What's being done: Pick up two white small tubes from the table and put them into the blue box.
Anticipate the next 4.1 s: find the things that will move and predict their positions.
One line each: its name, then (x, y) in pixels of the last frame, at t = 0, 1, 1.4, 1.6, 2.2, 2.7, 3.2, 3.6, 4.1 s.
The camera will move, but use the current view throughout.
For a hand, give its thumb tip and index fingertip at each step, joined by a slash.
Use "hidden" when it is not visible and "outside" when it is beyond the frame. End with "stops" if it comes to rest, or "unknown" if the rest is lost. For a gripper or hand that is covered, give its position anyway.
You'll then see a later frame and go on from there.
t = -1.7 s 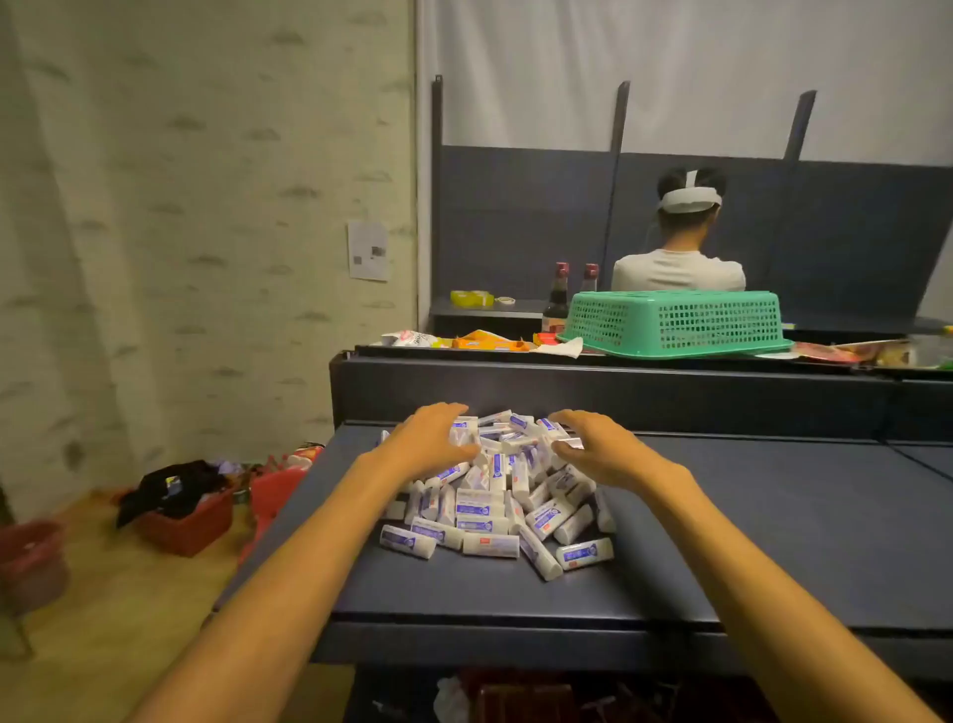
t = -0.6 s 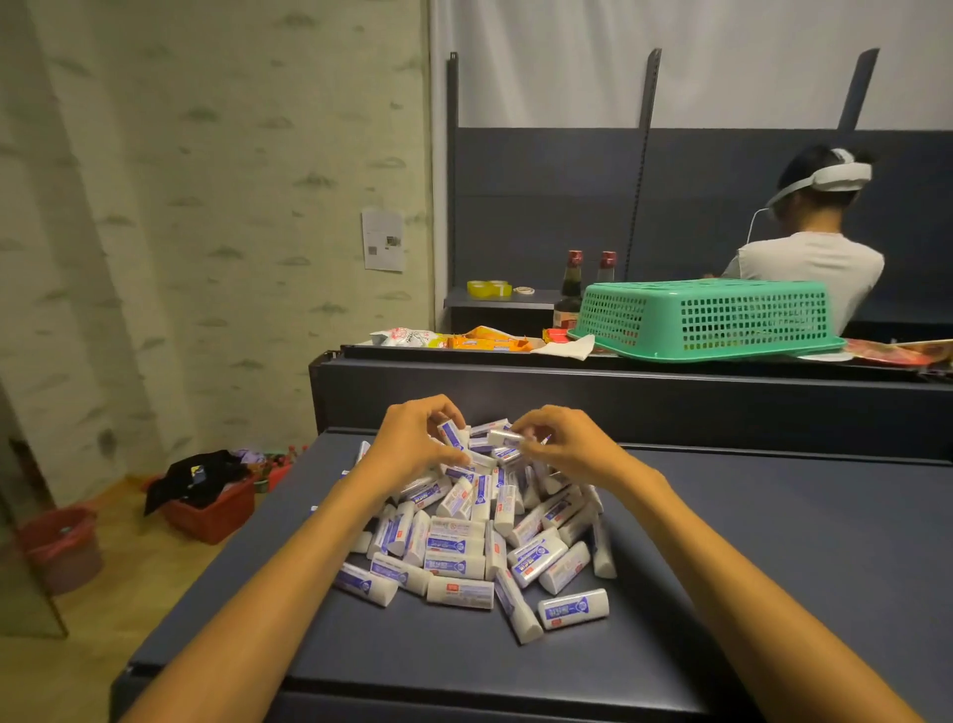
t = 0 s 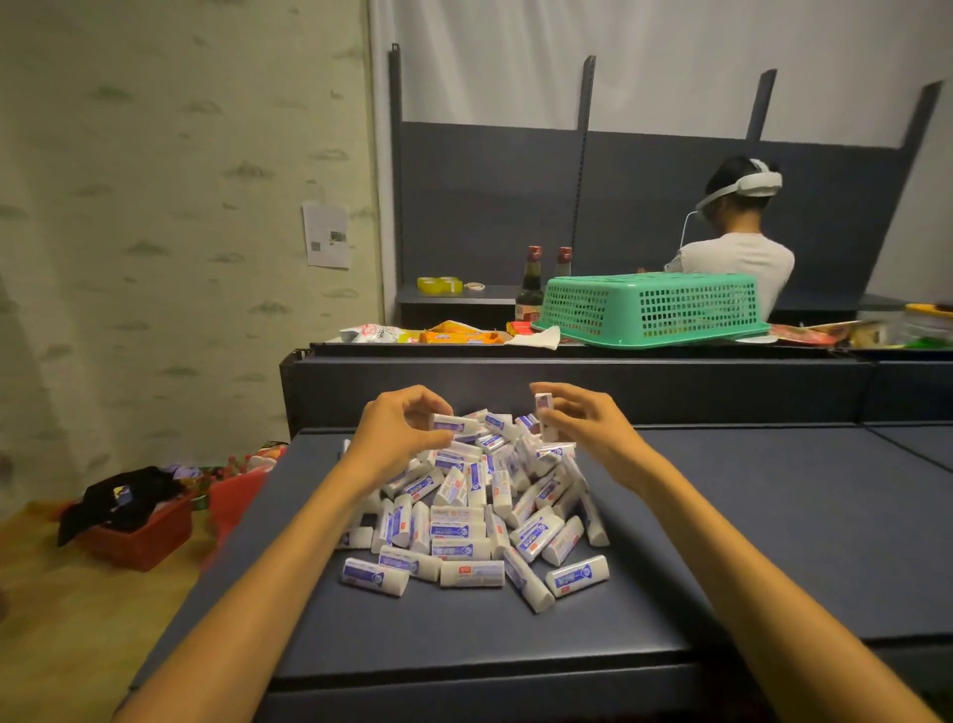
small white tube with blue label: (454, 425) (588, 426) (877, 467) outside outside outside outside outside outside
small white tube with blue label: (545, 416) (687, 448) outside outside outside outside outside outside outside
left hand: (454, 439)/(450, 415) (594, 451)/(591, 417) (883, 496)/(877, 463) outside outside outside outside outside outside
right hand: (538, 416)/(530, 389) (673, 462)/(662, 437) outside outside outside outside outside outside outside

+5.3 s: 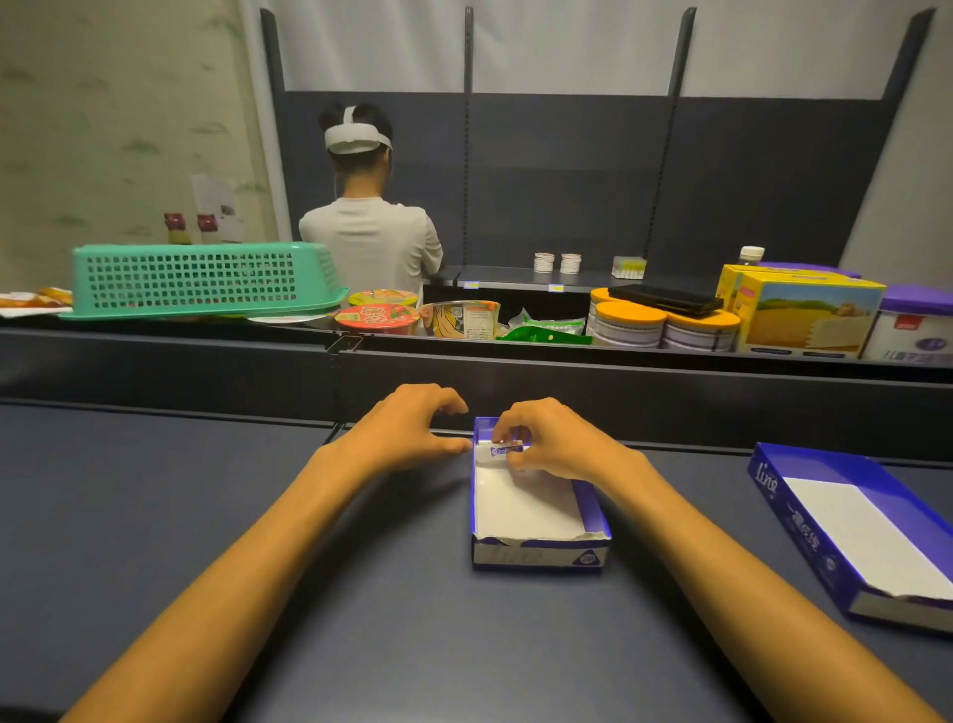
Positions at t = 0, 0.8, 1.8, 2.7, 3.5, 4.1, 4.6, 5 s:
left hand: (472, 444)/(468, 406) (462, 446)/(461, 408) outside/(4, 511) outside outside outside outside outside
right hand: (503, 458)/(494, 439) (502, 456)/(493, 436) (148, 526)/(164, 455) outside outside stops

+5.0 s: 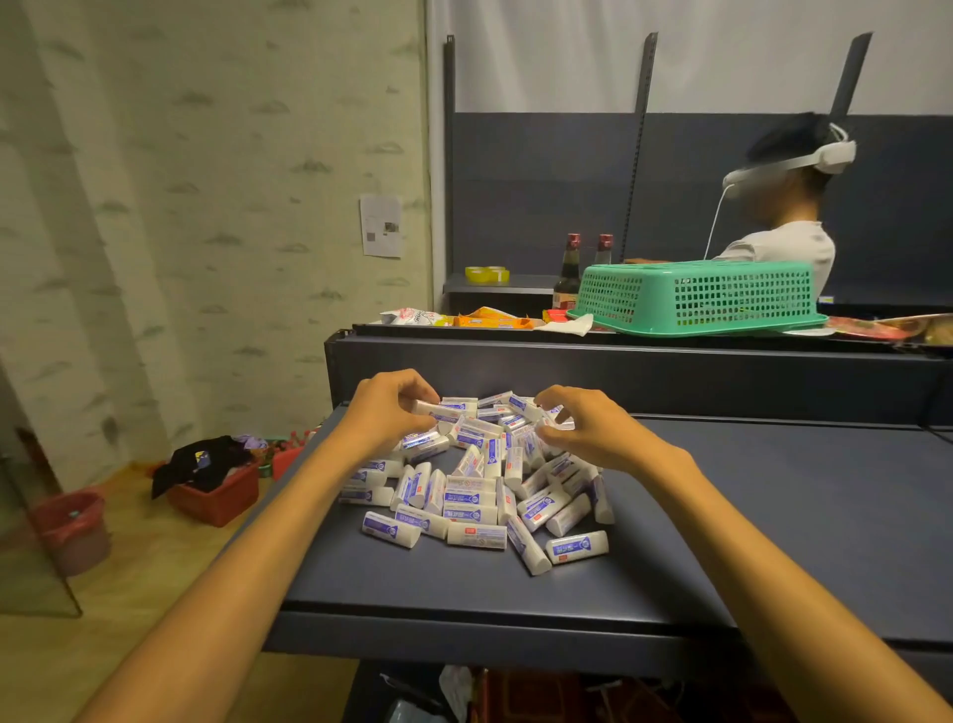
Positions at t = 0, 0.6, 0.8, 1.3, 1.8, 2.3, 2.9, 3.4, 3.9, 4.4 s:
small white tube with blue label: (436, 410) (431, 410) (427, 410) (433, 408) (430, 406) (488, 416) outside outside outside outside
small white tube with blue label: hidden (493, 462) (495, 460) (499, 421) (499, 410) (573, 427) outside outside outside outside
left hand: (436, 422)/(437, 401) (432, 423)/(436, 399) (430, 422)/(435, 401) (435, 419)/(442, 397) (433, 417)/(438, 395) (491, 429)/(497, 405) outside outside outside outside
right hand: (536, 428)/(532, 401) (483, 448)/(497, 445) (481, 452)/(492, 442) (487, 425)/(489, 415) (503, 422)/(513, 406) (577, 442)/(582, 422) outside outside outside outside

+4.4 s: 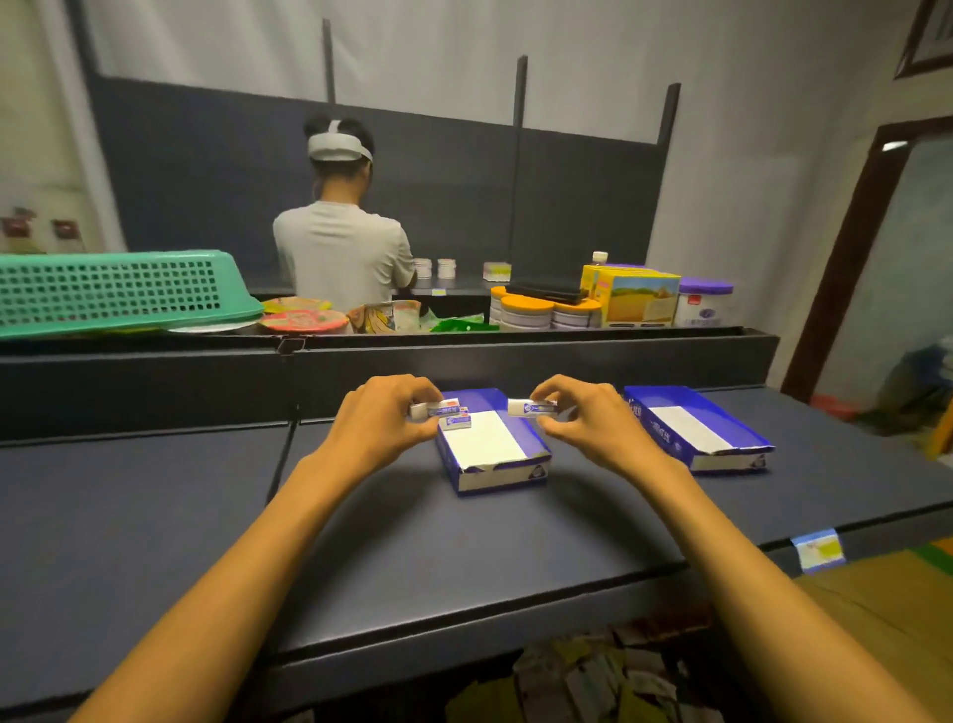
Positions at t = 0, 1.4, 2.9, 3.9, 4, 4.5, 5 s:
small white tube with blue label: (435, 408) (420, 396) (463, 433) stops
small white tube with blue label: (533, 407) (451, 427) stops
left hand: (439, 418)/(439, 398) (418, 405)/(418, 392) (463, 432)/(457, 416) (459, 407)/(443, 385) (445, 406)/(426, 371) (303, 476)/(282, 424) outside
right hand: (534, 421)/(535, 394) (458, 431)/(452, 419) (487, 420)/(477, 379) (485, 407)/(476, 368) (482, 407)/(472, 367) (385, 448)/(369, 402) outside

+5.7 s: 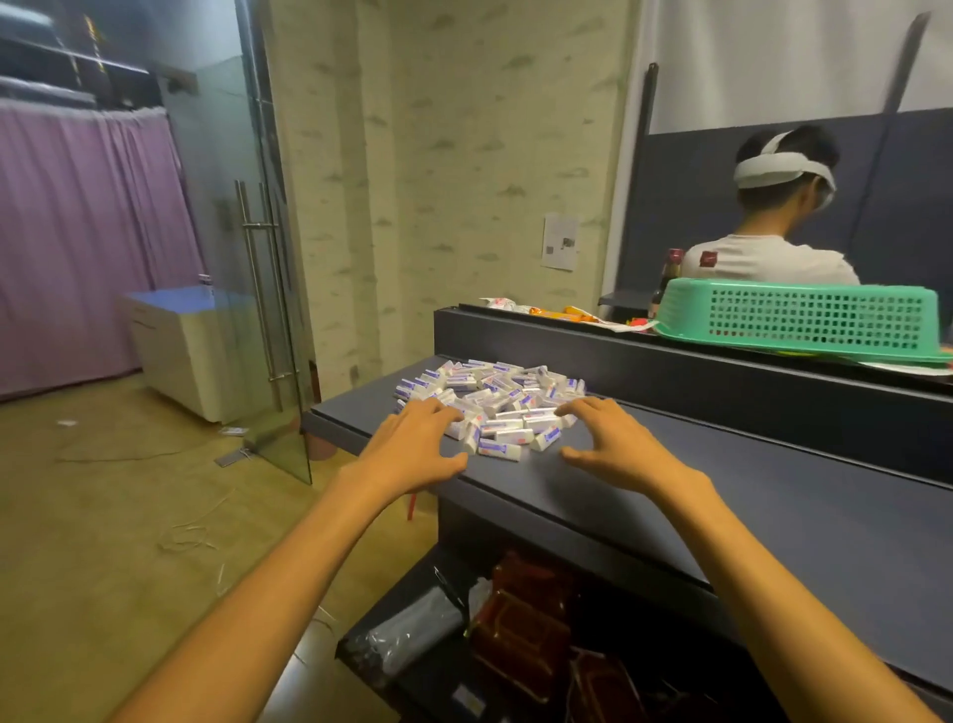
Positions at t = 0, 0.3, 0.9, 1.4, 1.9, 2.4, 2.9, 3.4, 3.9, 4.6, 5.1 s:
small white tube with blue label: hidden hidden (461, 373) (468, 383) (469, 350) (468, 347) (473, 348) (471, 349) (473, 354) (478, 361) (570, 399)
small white tube with blue label: hidden hidden hidden hidden hidden (507, 402) (503, 403) (504, 399) (516, 364) (525, 378) (645, 443)
left hand: (468, 451)/(464, 408) (462, 406)/(463, 373) (466, 379)/(468, 365) (473, 383)/(472, 377) (470, 361)/(476, 348) (469, 353)/(477, 341) (473, 354)/(481, 342) (472, 355)/(479, 343) (472, 361)/(482, 346) (476, 371)/(488, 355) (561, 408)/(584, 399)
right hand: (560, 449)/(554, 410) (540, 416)/(538, 383) (526, 380)/(531, 363) (526, 383)/(535, 369) (526, 387)/(525, 370) (526, 400)/(505, 390) (513, 402)/(503, 392) (509, 399)/(507, 392) (519, 368)/(518, 360) (525, 386)/(532, 377) (649, 465)/(654, 439)

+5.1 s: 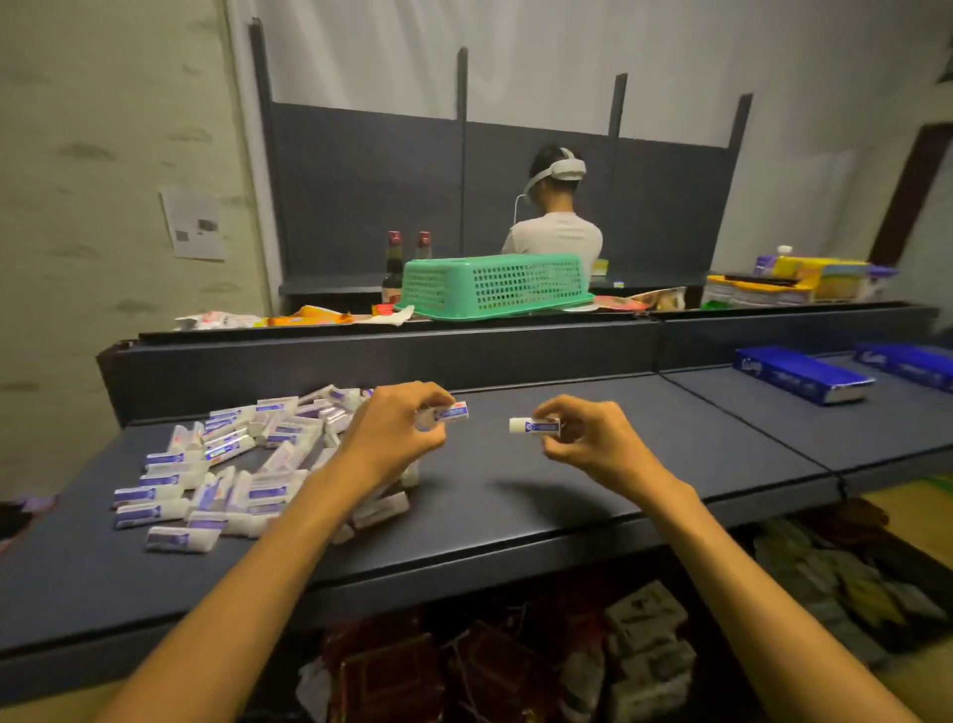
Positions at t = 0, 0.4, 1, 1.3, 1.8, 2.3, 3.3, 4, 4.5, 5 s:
small white tube with blue label: (444, 413) (668, 431) (829, 405) (832, 374) (832, 360) (798, 356) (774, 354) (805, 368) (794, 384) (792, 385)
small white tube with blue label: (535, 426) (781, 449) (920, 425) (917, 383) (898, 356) (822, 361) (788, 377) (800, 376) stops
left hand: (440, 427)/(453, 408) (664, 445)/(676, 426) (829, 417)/(833, 397) (833, 383)/(835, 366) (838, 369)/(831, 353) (802, 364)/(798, 351) (778, 361)/(775, 349) (811, 372)/(806, 363) (795, 385)/(786, 373) (794, 385)/(782, 374)
right hand: (542, 445)/(535, 420) (788, 469)/(779, 443) (925, 443)/(917, 419) (923, 395)/(912, 377) (901, 363)/(890, 350) (824, 366)/(811, 354) (791, 381)/(779, 372) (806, 367)/(792, 351) stops

